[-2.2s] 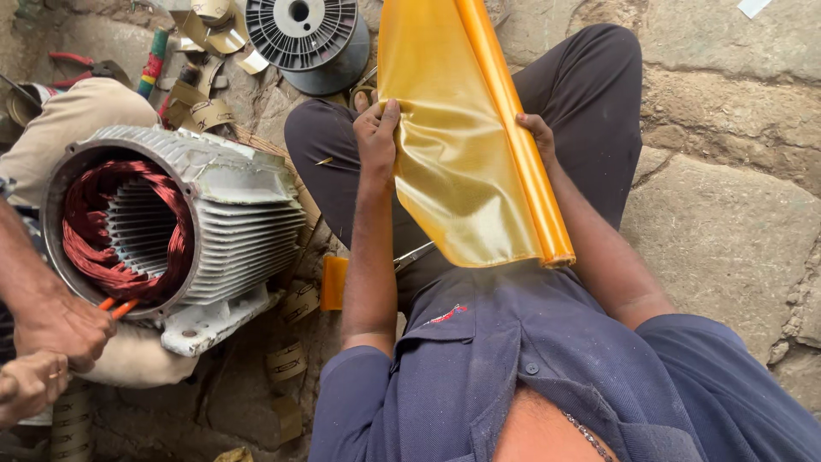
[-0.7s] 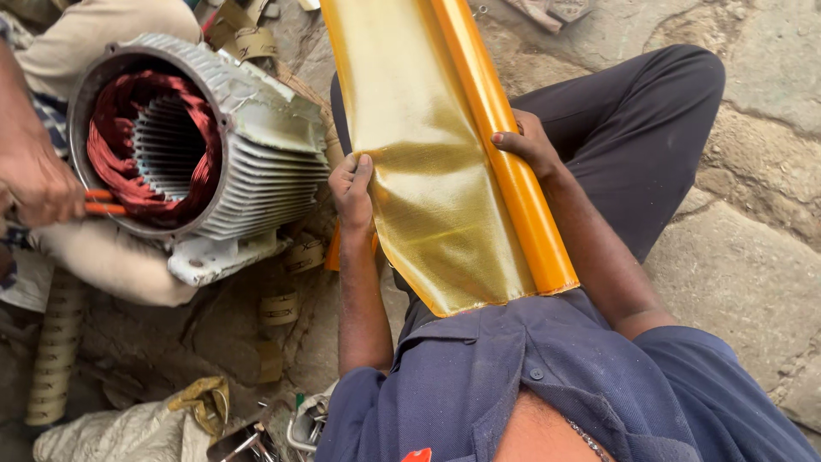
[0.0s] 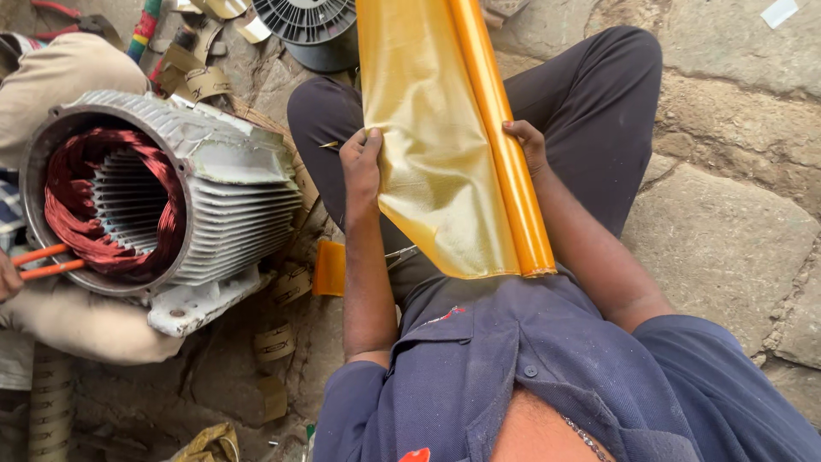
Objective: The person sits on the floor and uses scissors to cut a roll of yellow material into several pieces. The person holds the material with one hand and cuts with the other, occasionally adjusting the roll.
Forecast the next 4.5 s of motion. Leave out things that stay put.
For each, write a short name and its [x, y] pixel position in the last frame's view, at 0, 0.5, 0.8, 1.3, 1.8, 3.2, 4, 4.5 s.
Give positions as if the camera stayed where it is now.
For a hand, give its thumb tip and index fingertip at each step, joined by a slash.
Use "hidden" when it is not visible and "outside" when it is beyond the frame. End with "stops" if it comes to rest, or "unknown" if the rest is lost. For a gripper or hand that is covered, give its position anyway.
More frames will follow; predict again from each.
roll of glossy yellow sheet: [455, 128] [489, 151] [487, 156] [461, 161] [465, 173] [484, 138] stops
steel scissors: [400, 253] [400, 253] [400, 253] [400, 253] [400, 253] [436, 202] [593, 196] [629, 176]
tan printed paper strip: [291, 285] [291, 285] [291, 285] [291, 285] hidden [386, 243] [434, 195] [538, 189]
left hand: [376, 128]/[390, 129] [408, 199]/[394, 173] [417, 221]/[406, 197] [308, 253]/[308, 247] [280, 403]/[288, 402] [417, 246]/[362, 223] [452, 217]/[418, 192] [455, 195]/[431, 165]
right hand: [509, 123]/[480, 123] [515, 149]/[515, 121] [523, 173]/[516, 138] [502, 192]/[489, 176] [487, 156]/[517, 141] [456, 193]/[458, 187] [539, 211]/[535, 197] [580, 197]/[596, 191]

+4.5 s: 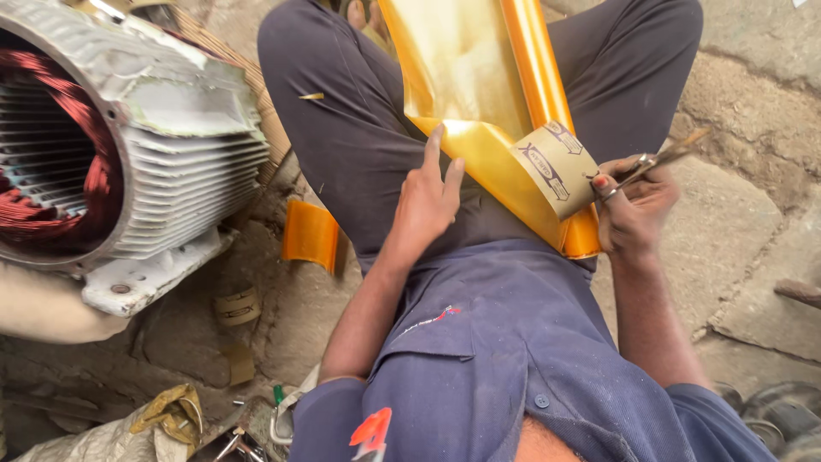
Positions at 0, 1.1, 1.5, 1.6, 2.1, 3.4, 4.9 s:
roll of glossy yellow sheet: [494, 90] [431, 60] [435, 41] [437, 35] [412, 25] [430, 154] outside
steel scissors: [652, 162] [553, 102] [524, 99] [527, 99] [500, 75] [390, 222] [608, 57]
tan printed paper strip: [558, 167] [514, 155] [497, 142] [497, 138] [502, 102] [405, 218] [517, 153]
left hand: [464, 163]/[437, 121] [424, 109]/[407, 118] [447, 105]/[432, 125] [458, 103]/[443, 118] [364, 123]/[344, 89] [382, 206]/[387, 203] [488, 144]/[499, 142]
right hand: [598, 179]/[616, 175] [548, 155]/[550, 143] [531, 146]/[531, 135] [531, 146]/[528, 137] [529, 115]/[535, 106] [419, 198]/[418, 178] [601, 95]/[608, 76]

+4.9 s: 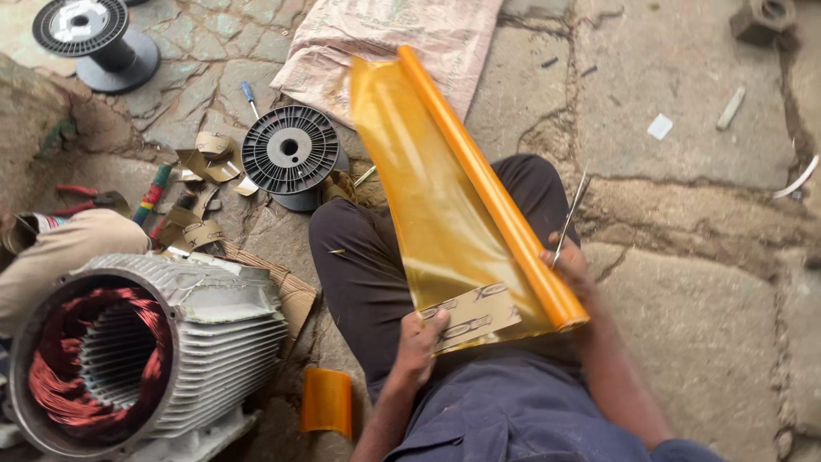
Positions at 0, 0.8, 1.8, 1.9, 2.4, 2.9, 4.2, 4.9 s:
roll of glossy yellow sheet: [449, 205] [444, 205] [427, 211] [428, 210] [444, 184] [483, 242] [520, 260] [503, 268]
steel scissors: [571, 216] [538, 217] [454, 257] [455, 250] [486, 198] [556, 238] [467, 278] [552, 273]
tan printed paper strip: [470, 314] [459, 318] [435, 334] [436, 332] [456, 287] [475, 283] [467, 283] [469, 280]
left hand: [445, 311]/[457, 307] [445, 309]/[457, 305] [416, 327]/[425, 326] [415, 325]/[424, 324] [433, 286]/[440, 286] [453, 277]/[462, 277] stops
right hand: [546, 253]/[550, 237] [538, 249]/[544, 236] [473, 282]/[489, 257] [477, 277]/[490, 252] [499, 230]/[511, 208] [538, 254]/[545, 244] [489, 294]/[502, 281] [522, 297]/[536, 291]

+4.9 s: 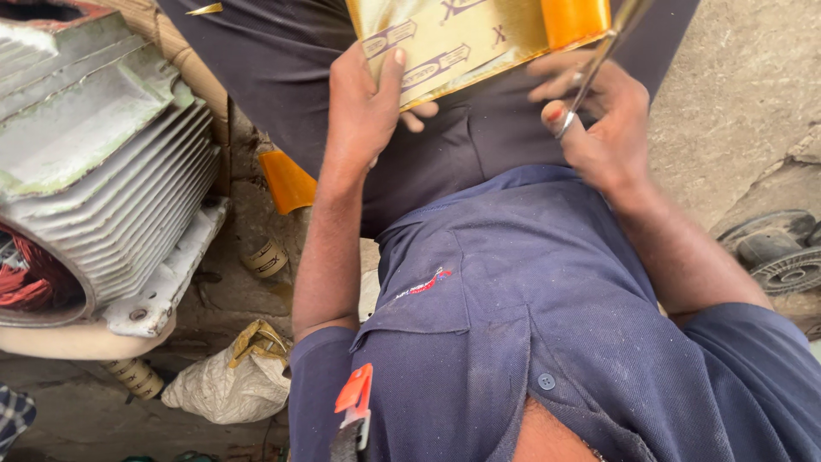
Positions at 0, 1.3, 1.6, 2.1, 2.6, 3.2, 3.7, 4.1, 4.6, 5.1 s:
roll of glossy yellow sheet: [500, 23] outside outside outside [439, 76] [426, 95] [451, 110] [477, 112] [429, 111] [431, 107]
steel scissors: [598, 58] outside outside outside [653, 72] [626, 92] [592, 178] [550, 212] [515, 186] [504, 179]
tan printed paper strip: [434, 49] [519, 18] [515, 26] [440, 36] [416, 163] [413, 154] [413, 152] [416, 144] [401, 146] [403, 148]
left hand: [399, 47]/[409, 43] [481, 26]/[493, 24] [481, 28]/[494, 25] [405, 39]/[419, 29] [379, 173]/[389, 165] [380, 167]/[389, 164] [385, 163]/[390, 155] [391, 157]/[397, 158] [376, 160]/[383, 159] [378, 162]/[385, 157]
right hand: [530, 108]/[552, 84] outside [657, 9]/outside [641, 7]/outside [595, 135]/[608, 118] [595, 101]/[610, 79] [601, 254]/[594, 242] [605, 269]/[630, 279] [545, 232]/[585, 252] [528, 222]/[549, 250]

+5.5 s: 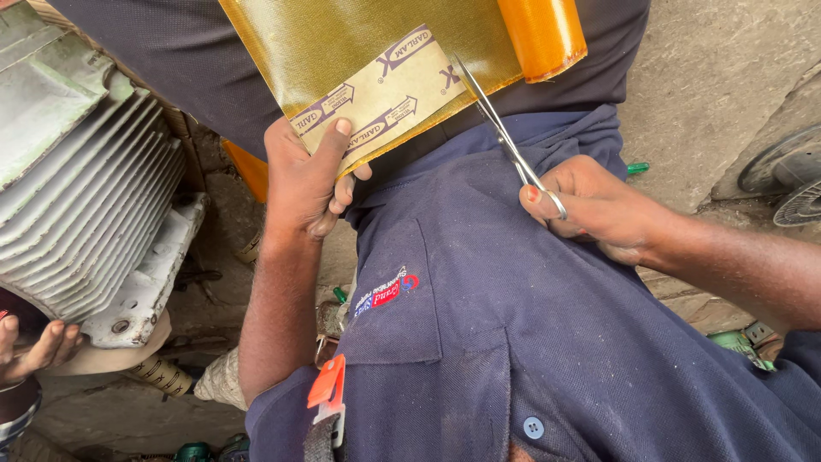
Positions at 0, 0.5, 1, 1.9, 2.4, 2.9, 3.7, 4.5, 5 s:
roll of glossy yellow sheet: [404, 36] [406, 21] [394, 21] [402, 24] [399, 14] [430, 28] outside outside outside
steel scissors: [503, 135] [507, 135] [494, 126] [486, 99] [491, 100] outside outside outside outside
tan printed paper strip: [378, 96] [384, 96] [378, 103] [382, 107] [382, 108] [305, 72] hidden outside outside
left hand: [346, 118]/[357, 109] [349, 117]/[361, 112] [341, 120]/[351, 118] [342, 123]/[353, 118] [344, 125]/[355, 117] [263, 99]/[253, 90] unknown
right hand: [529, 195]/[568, 220] [525, 199]/[570, 227] [509, 181]/[550, 216] [505, 159]/[523, 202] [520, 169]/[534, 211] [763, 39]/[718, 65] outside outside outside

